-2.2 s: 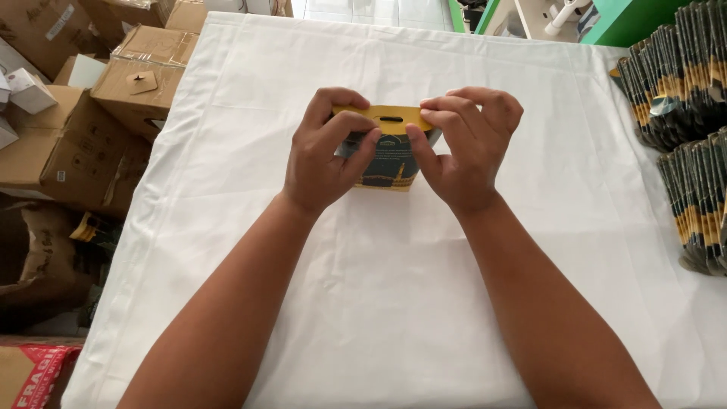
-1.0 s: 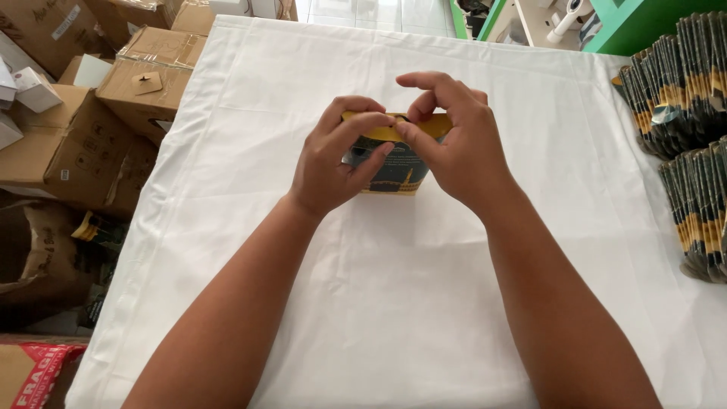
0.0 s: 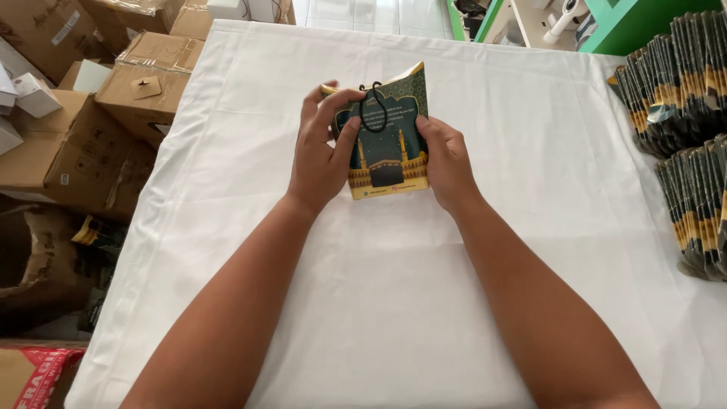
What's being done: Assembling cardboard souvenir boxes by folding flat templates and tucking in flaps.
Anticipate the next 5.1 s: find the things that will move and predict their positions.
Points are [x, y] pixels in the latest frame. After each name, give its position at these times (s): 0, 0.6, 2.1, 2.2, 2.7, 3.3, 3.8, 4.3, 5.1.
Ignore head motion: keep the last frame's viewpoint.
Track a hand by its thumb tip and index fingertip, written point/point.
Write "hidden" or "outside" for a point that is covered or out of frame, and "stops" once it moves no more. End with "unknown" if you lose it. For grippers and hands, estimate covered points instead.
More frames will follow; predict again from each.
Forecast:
green and gold souvenir box: [384, 135] [388, 124] outside [25, 248] hidden hidden hidden hidden hidden
green and gold souvenir box: hidden hidden hidden hidden hidden hidden outside [511, 101] [372, 165]
left hand: [354, 117]/[360, 91] [376, 116]/[385, 119] outside outside [290, 135]/[279, 108] [375, 167]/[373, 147] [378, 167]/[375, 147] [370, 135]/[371, 126] [362, 129]/[364, 135]
right hand: [415, 111]/[391, 135] [418, 122]/[445, 97] [432, 128]/[405, 142] [437, 121]/[404, 143] [440, 131]/[407, 152] [718, 165]/outside outside [562, 67]/[562, 83] [381, 147]/[379, 133]

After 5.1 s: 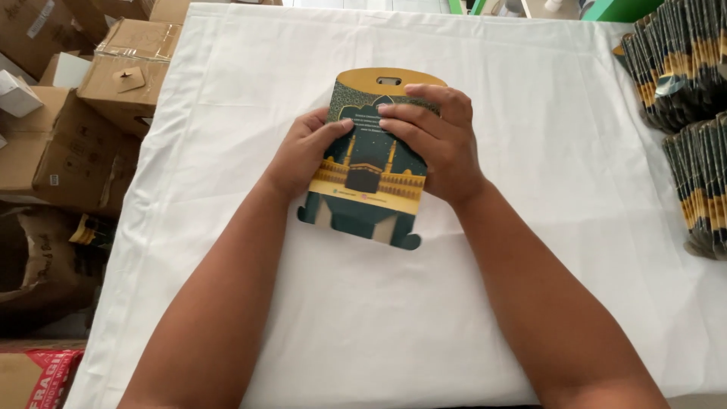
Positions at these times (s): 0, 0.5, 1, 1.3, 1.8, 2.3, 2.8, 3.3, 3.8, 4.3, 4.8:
green and gold souvenir box: [369, 157] [385, 105] [388, 106] [386, 115] [391, 124] [382, 119] [387, 129] [380, 124] [385, 130] stops
left hand: [357, 119]/[360, 125] [352, 113]/[357, 107] [357, 108]/[361, 110] [363, 125]/[362, 91] [396, 166]/[357, 73] [386, 146]/[349, 89] [365, 147]/[313, 89] [343, 121]/[362, 109] [347, 123]/[366, 110] [324, 120]/[342, 113] [364, 130]/[384, 104]
right hand: [378, 138]/[375, 124] [409, 108]/[410, 115] [417, 108]/[408, 117] [413, 117]/[399, 98] [403, 142]/[412, 70] [418, 136]/[499, 64] [407, 130]/[405, 96] [401, 127]/[381, 102] [414, 126]/[410, 111] [473, 109]/[503, 54] [405, 140]/[420, 108]

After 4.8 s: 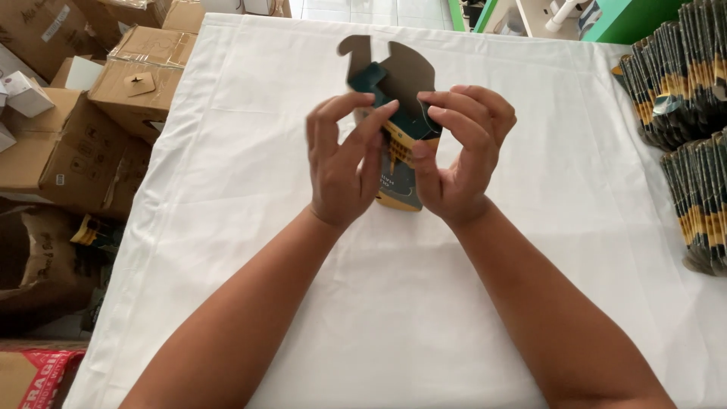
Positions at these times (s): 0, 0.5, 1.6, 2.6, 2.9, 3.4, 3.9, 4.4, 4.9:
green and gold souvenir box: [400, 132] [404, 134] [395, 133] [410, 124] [409, 133] [404, 131] [397, 121] [396, 110] [410, 113]
left hand: [374, 133]/[395, 109] [398, 162]/[384, 122] [375, 164]/[380, 140] [407, 168]/[408, 144] [405, 178]/[407, 145] [403, 164]/[400, 133] [394, 154]/[392, 129] [403, 152]/[375, 107] [376, 139]/[379, 117]
right hand: [414, 144]/[430, 113] [408, 155]/[427, 121] [404, 158]/[416, 140] [420, 141]/[421, 131] [416, 148]/[423, 138] [413, 149]/[416, 133] [410, 138]/[403, 128] [405, 160]/[392, 126] [396, 123]/[407, 122]

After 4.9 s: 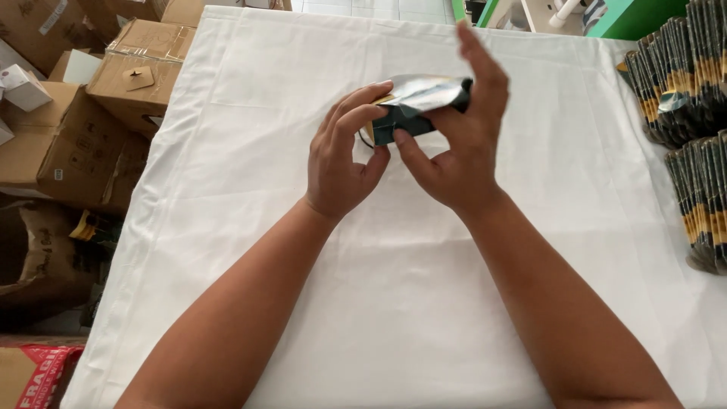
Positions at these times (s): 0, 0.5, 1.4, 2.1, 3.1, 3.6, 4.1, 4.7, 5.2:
green and gold souvenir box: [413, 109] [408, 113] [408, 115] [407, 117] [378, 119] [380, 117] [390, 123] [383, 115] [385, 116]
left hand: [378, 135]/[382, 112] [391, 134]/[390, 115] [392, 138]/[390, 111] [388, 134]/[390, 115] [377, 117]/[375, 115] [380, 120]/[382, 104] [413, 158]/[395, 116] [400, 133]/[387, 114] [399, 125]/[391, 116]
right hand: [400, 119]/[410, 118] [407, 115]/[405, 116] [411, 115]/[411, 134] [404, 124]/[408, 125] [413, 112]/[432, 104] [403, 119]/[409, 99] [406, 114]/[422, 120] [409, 126]/[409, 107] [415, 124]/[412, 112]

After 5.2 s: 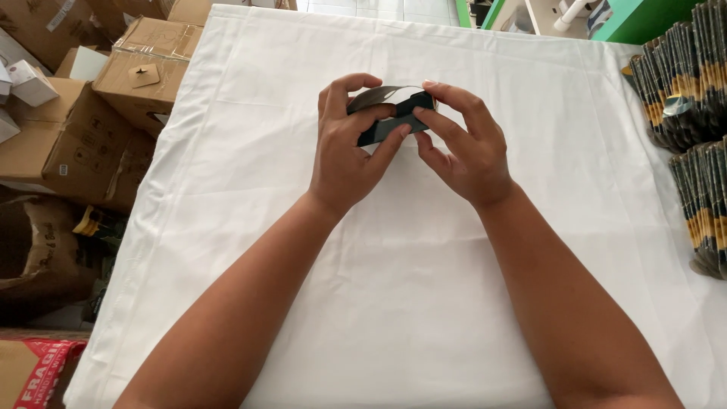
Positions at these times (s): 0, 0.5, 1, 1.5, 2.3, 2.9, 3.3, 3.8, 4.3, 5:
green and gold souvenir box: [392, 116] [390, 118] [399, 124] [398, 130] [392, 121] [420, 156] [385, 114] [409, 139] [407, 135] [411, 139]
left hand: [406, 125]/[398, 116] [402, 126]/[393, 128] [363, 137]/[360, 113] [360, 132]/[360, 106] [409, 172]/[390, 113] [422, 212]/[422, 153] [396, 165]/[381, 106] [407, 185]/[393, 132] [403, 182]/[388, 129] [415, 185]/[395, 131]
right hand: [422, 125]/[419, 112] [411, 134]/[412, 116] [428, 141]/[433, 101] [436, 141]/[433, 103] [414, 144]/[433, 61] [463, 103]/[445, 109] [408, 142]/[410, 67] [413, 117]/[440, 98] [414, 118]/[421, 100] [427, 111]/[427, 109]

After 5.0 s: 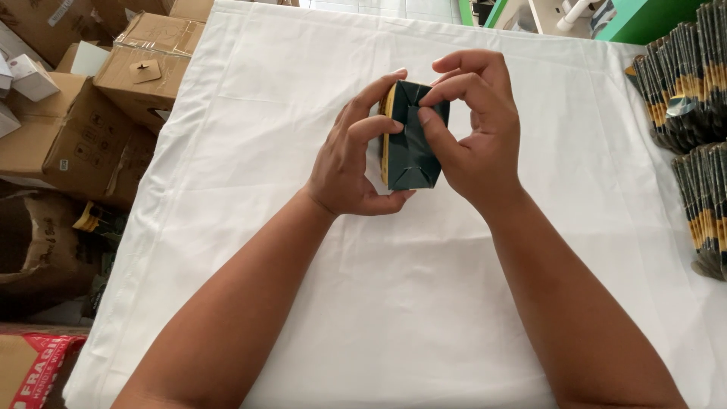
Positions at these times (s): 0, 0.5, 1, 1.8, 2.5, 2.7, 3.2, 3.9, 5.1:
green and gold souvenir box: [412, 135] [404, 120] [406, 108] [403, 117] [396, 88] [394, 59] [430, 105] [423, 124] [403, 119]
left hand: [416, 182]/[396, 127] [425, 167]/[387, 116] [376, 124]/[368, 82] [367, 134]/[372, 102] [387, 112]/[355, 79] [364, 101]/[339, 72] [412, 136]/[364, 69] [433, 171]/[398, 85] [424, 166]/[352, 60]
right hand: [429, 107]/[428, 105] [432, 119]/[444, 66] [424, 133]/[435, 78] [428, 138]/[436, 97] [429, 144]/[453, 97] [387, 142]/[380, 164] [462, 104]/[468, 75] [538, 68]/[524, 63] [443, 107]/[438, 95]

